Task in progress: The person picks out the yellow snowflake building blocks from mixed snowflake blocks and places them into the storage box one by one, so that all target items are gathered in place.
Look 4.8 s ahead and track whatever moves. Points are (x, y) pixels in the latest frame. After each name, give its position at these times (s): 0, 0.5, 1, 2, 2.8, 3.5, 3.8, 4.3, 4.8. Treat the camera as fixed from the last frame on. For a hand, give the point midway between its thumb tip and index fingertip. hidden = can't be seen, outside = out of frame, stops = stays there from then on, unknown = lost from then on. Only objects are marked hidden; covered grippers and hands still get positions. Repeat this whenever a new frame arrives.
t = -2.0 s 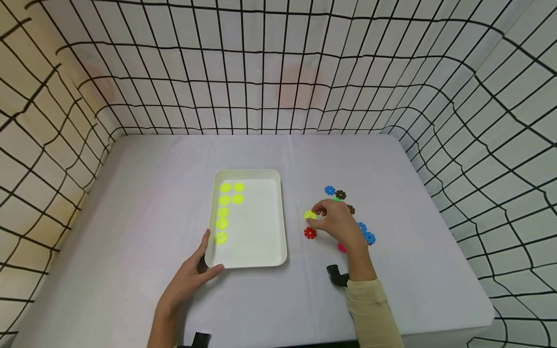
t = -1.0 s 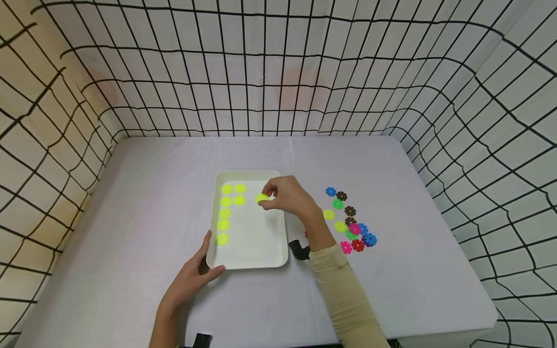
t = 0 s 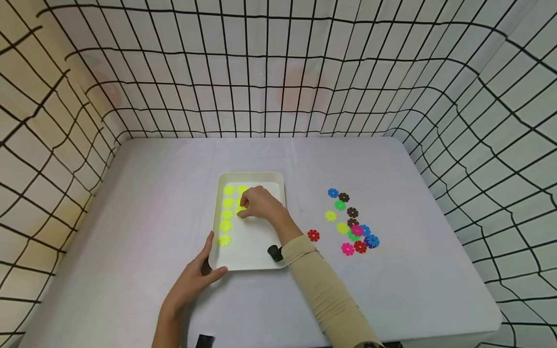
right hand: (245, 211) (246, 214) (246, 211) (278, 195) (318, 206) (334, 216) stops

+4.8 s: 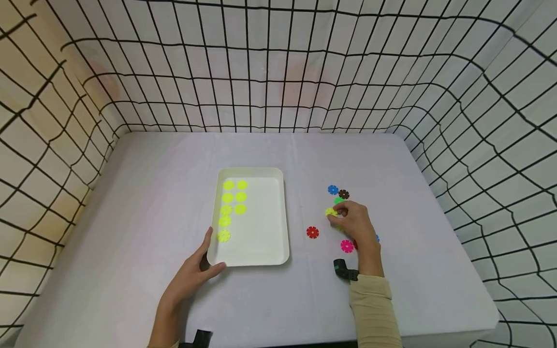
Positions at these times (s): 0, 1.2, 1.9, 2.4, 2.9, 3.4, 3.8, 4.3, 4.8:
yellow snowflake block: (331, 212) (295, 198) (251, 203) (240, 207) (237, 216) (238, 220) stops
right hand: (335, 214) (298, 200) (255, 206) (243, 209) (242, 219) (243, 222) (242, 222) (245, 211) (261, 201)

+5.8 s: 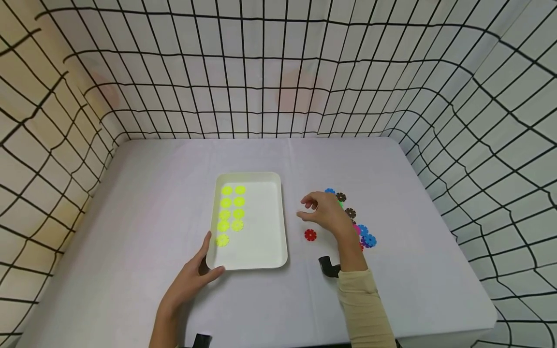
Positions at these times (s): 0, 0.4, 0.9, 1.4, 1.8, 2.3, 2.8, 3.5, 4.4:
yellow snowflake block: hidden hidden hidden (339, 227) (339, 226) (338, 229) (337, 229) (337, 229) (304, 211)
right hand: (304, 210) (318, 214) (327, 222) (341, 228) (345, 229) (344, 230) (340, 231) (339, 231) (307, 213)

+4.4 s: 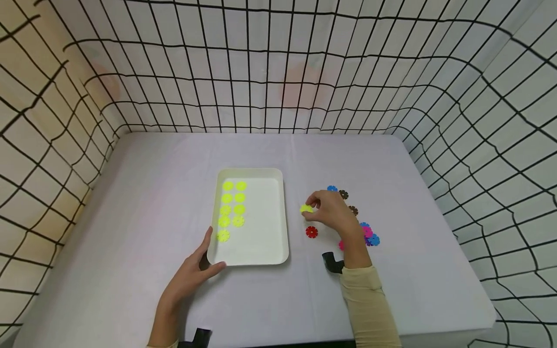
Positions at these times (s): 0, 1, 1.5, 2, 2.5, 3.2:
yellow snowflake block: (306, 209) (243, 210) (237, 229) (235, 234) stops
right hand: (309, 211) (245, 213) (244, 231) (242, 234) (241, 229) (263, 205)

